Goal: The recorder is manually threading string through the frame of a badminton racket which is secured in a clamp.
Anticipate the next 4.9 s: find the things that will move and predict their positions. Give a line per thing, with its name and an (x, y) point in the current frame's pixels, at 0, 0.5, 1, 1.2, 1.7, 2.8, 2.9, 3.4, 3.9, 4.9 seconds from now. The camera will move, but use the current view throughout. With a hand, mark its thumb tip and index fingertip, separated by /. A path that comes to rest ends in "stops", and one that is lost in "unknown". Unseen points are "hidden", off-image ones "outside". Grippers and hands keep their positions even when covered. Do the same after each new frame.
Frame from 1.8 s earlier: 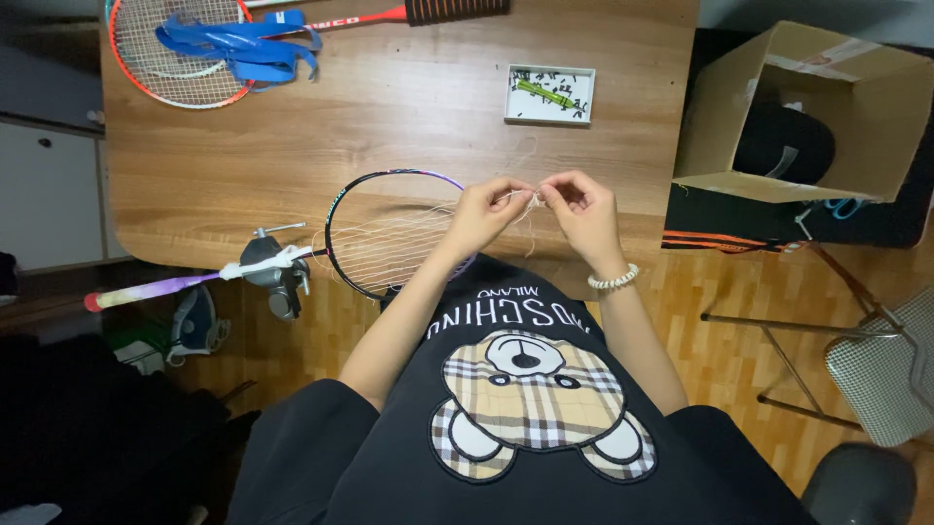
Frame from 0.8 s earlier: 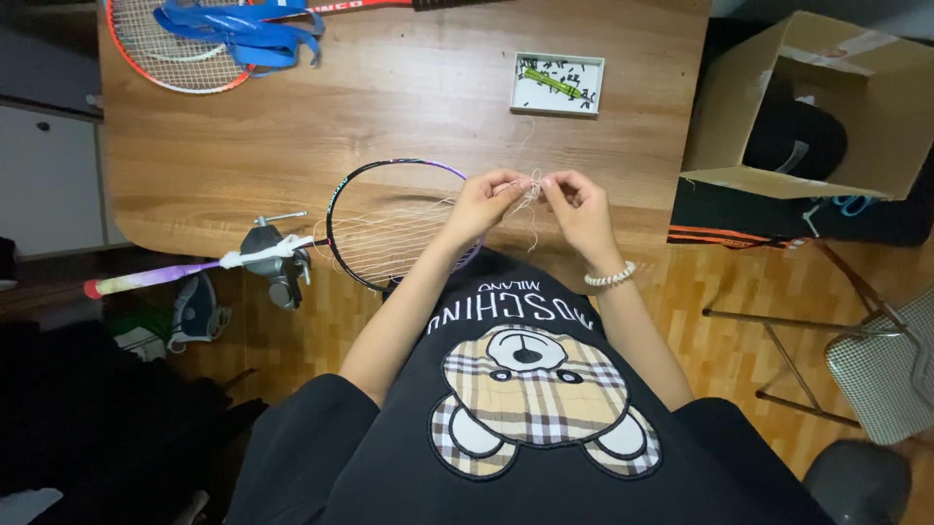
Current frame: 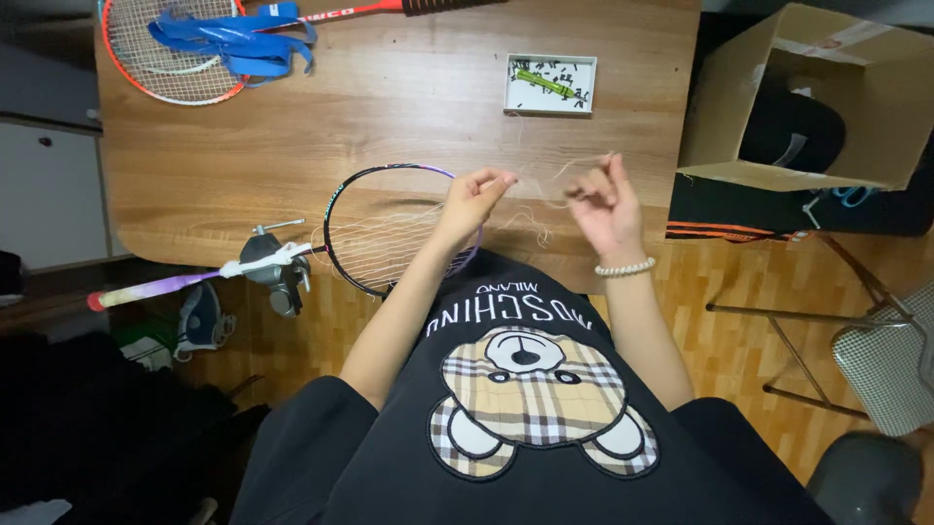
thin white racket string: (543, 190) (610, 201) (417, 228) (406, 241) (323, 286) (355, 302) (359, 297) (397, 291) (295, 283) (343, 236)
left hand: (510, 182)/(517, 182) (436, 179)/(444, 167) (322, 243)/(325, 240) (315, 247)/(323, 249) (211, 291)/(213, 304) (304, 388)/(306, 374) (336, 381)/(342, 372) (362, 329)/(364, 316) (250, 323)/(260, 325) (307, 243)/(306, 233)
right hand: (628, 156)/(615, 165) (845, 184)/(843, 183) (602, 181)/(603, 180) (505, 219)/(507, 220) (417, 267)/(424, 269) (423, 275)/(423, 266) (393, 241)/(391, 235) (389, 360)/(387, 365) (356, 269)/(347, 255) (356, 233)/(356, 244)

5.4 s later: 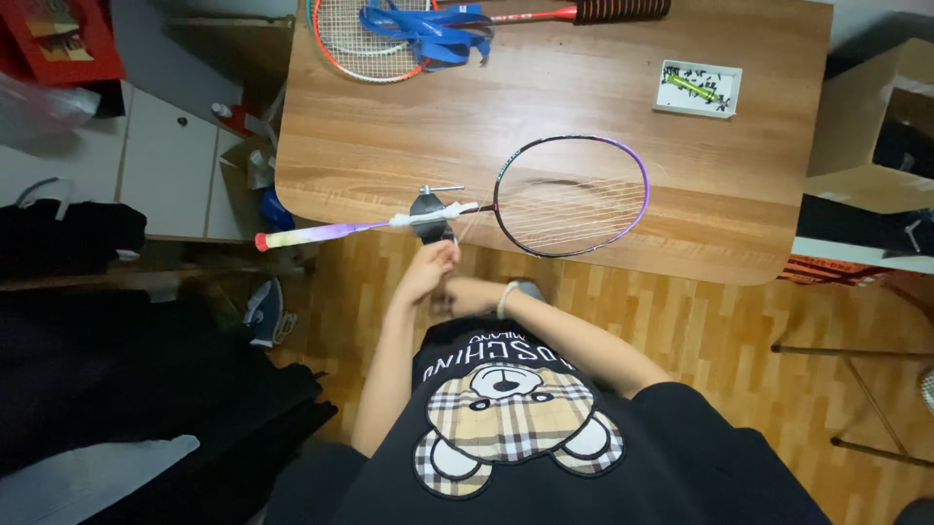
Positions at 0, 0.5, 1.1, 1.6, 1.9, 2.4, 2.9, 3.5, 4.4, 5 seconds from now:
thin white racket string: (461, 236) (389, 255) (412, 222) (388, 223) (367, 260) (467, 259) (489, 268) stops
left hand: (448, 261)/(454, 259) (328, 297)/(331, 287) (370, 229)/(370, 228) (383, 225)/(384, 220) (343, 234)/(348, 233) (448, 190)/(449, 187) stops
right hand: (436, 310)/(436, 310) (468, 207)/(462, 214) (484, 180)/(479, 191) (396, 202)/(392, 213) (398, 244)/(399, 247) (468, 306)/(472, 308) (521, 276)/(524, 280) (514, 272)/(517, 280) (508, 274)/(509, 281) (508, 275)/(508, 283)

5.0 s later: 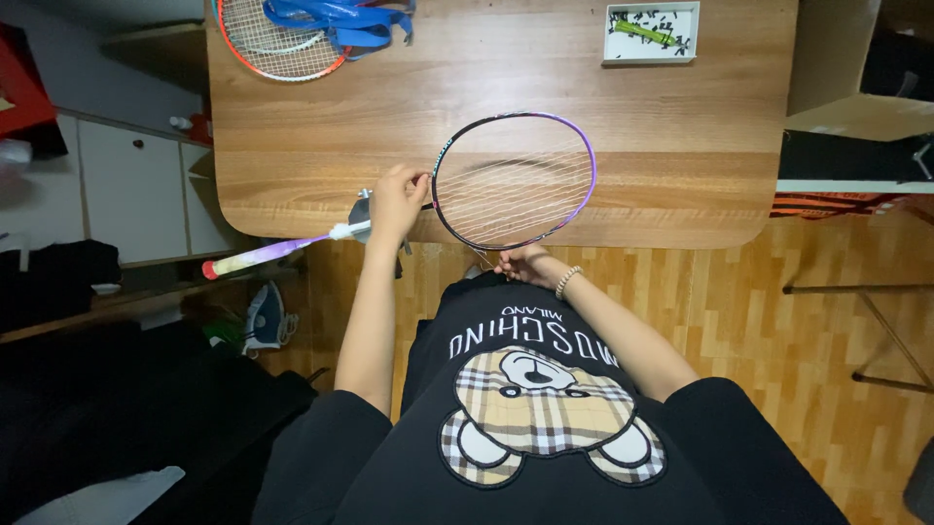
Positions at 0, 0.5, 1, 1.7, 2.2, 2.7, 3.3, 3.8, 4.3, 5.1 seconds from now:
thin white racket string: (482, 255) (482, 258) (481, 257) (485, 260) (494, 259) (533, 183) (490, 196) (486, 187) (488, 186) (493, 186)
left hand: (425, 176)/(425, 172) (427, 179)/(428, 173) (423, 178)/(427, 168) (433, 179)/(444, 178) (474, 168)/(474, 165) (657, 125)/(665, 126) (569, 146)/(570, 137) (580, 146)/(568, 141) stops
right hand: (504, 252)/(505, 260) (504, 252)/(505, 260) (504, 253)/(505, 261) (506, 254)/(507, 262) (518, 249)/(516, 258) (596, 223)/(594, 224) (617, 168)/(617, 152) (594, 150)/(589, 134) (600, 153)/(599, 140) (604, 154)/(602, 142)

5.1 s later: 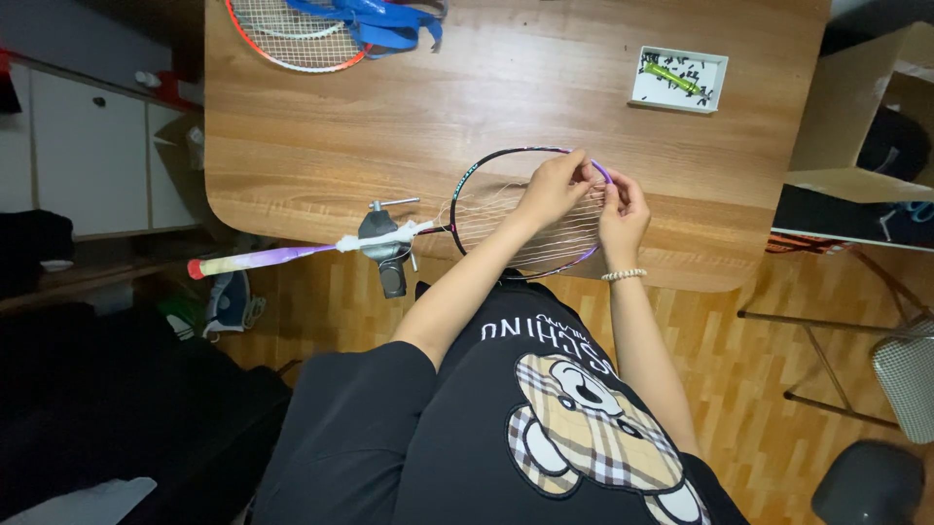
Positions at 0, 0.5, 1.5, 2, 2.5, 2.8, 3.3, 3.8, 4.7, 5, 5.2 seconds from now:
thin white racket string: (496, 200) (496, 196) (675, 202) (607, 224) (602, 233) (605, 208) (677, 205) (638, 162) (682, 164) (626, 221) (597, 229)
left hand: (589, 180)/(583, 171) (596, 176)/(584, 171) (599, 184)/(616, 187) (578, 189)/(585, 194) (596, 215)/(595, 216) (658, 235)/(656, 214) (620, 221)/(634, 212) (618, 207)/(614, 191) (590, 184)/(615, 173) (661, 268)/(678, 271) (652, 289)/(654, 294)
right hand: (609, 184)/(608, 171) (613, 175)/(608, 170) (785, 188)/(796, 189) (624, 179)/(610, 194) (590, 192)/(578, 204) (664, 185)/(653, 189) (774, 200)/(754, 205) (722, 145)/(711, 164) (894, 147)/(870, 156) (717, 196)/(691, 193) (631, 203)/(619, 215)

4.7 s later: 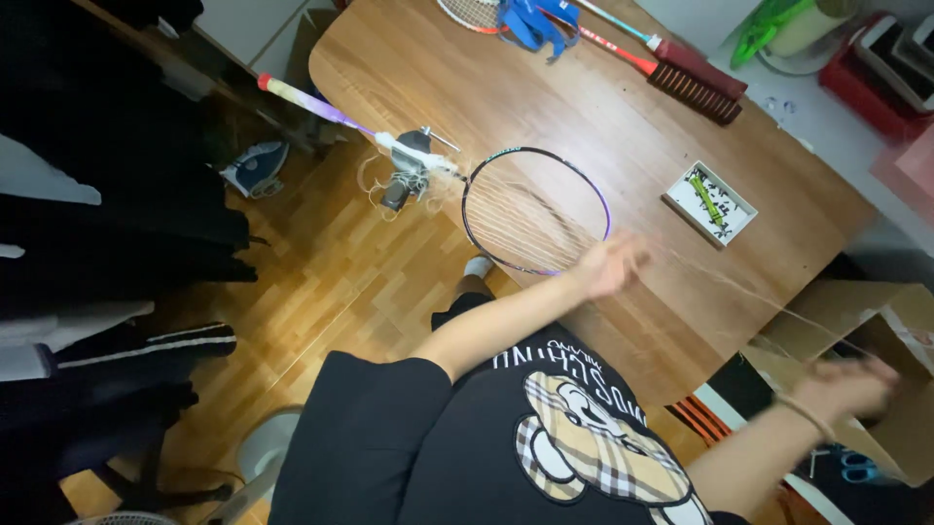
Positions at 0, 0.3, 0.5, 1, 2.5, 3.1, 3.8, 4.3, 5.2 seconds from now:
thin white racket string: (715, 277) (647, 292) (621, 284) (638, 268) (644, 274) (671, 274) (629, 282) (672, 332) (596, 250)
left hand: (640, 243)/(664, 248) (654, 347)/(668, 356) (631, 365)/(630, 371) (513, 167)/(498, 146) (480, 205)/(468, 194) (411, 270)/(417, 266) (564, 329)/(553, 342) (633, 259)/(647, 266) (562, 272)/(570, 272)
right hand: (880, 363)/(859, 359) (732, 315)/(713, 301) (669, 273)/(653, 277) (676, 275)/(666, 287) (818, 390)/(807, 387) (810, 440)/(802, 434) (659, 271)/(652, 266) (826, 485)/(824, 468) (611, 248)/(600, 260)

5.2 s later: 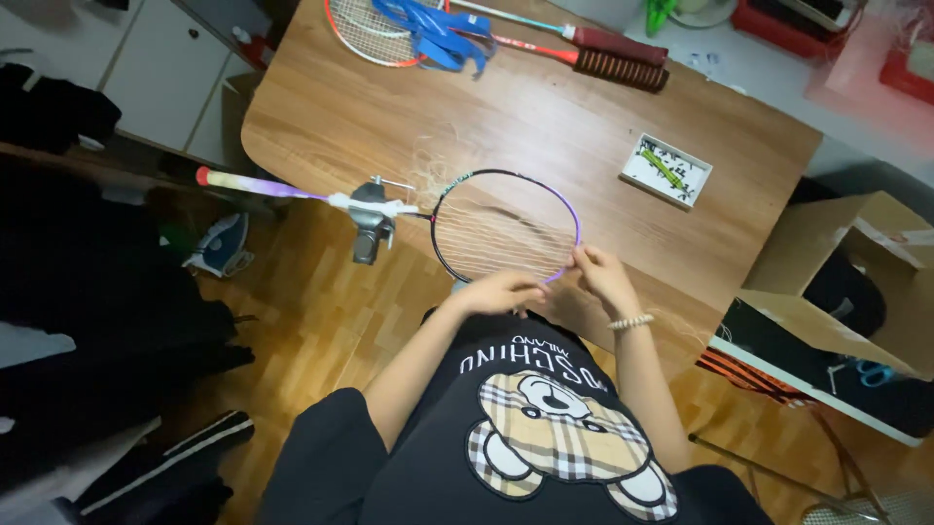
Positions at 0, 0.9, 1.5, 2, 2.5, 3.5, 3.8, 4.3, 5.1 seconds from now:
thin white racket string: (562, 255) (517, 232) (598, 242) (329, 147) (496, 221) (598, 271) (608, 300) (659, 308) (645, 280)
left hand: (534, 285)/(543, 282) (245, 124)/(232, 94) (461, 198)/(465, 201) (218, 86)/(178, 59) (368, 178)/(377, 179) (622, 314)/(638, 315) (619, 402)/(616, 406) (599, 258)/(605, 250) (578, 239)/(585, 229)
right hand: (577, 250)/(568, 263) (676, 260)/(660, 269) (752, 296)/(744, 293) (757, 297)/(735, 297) (657, 254)/(650, 254) (801, 406)/(793, 411) (639, 308)/(628, 317) (857, 397)/(836, 392) (814, 339)/(812, 353)

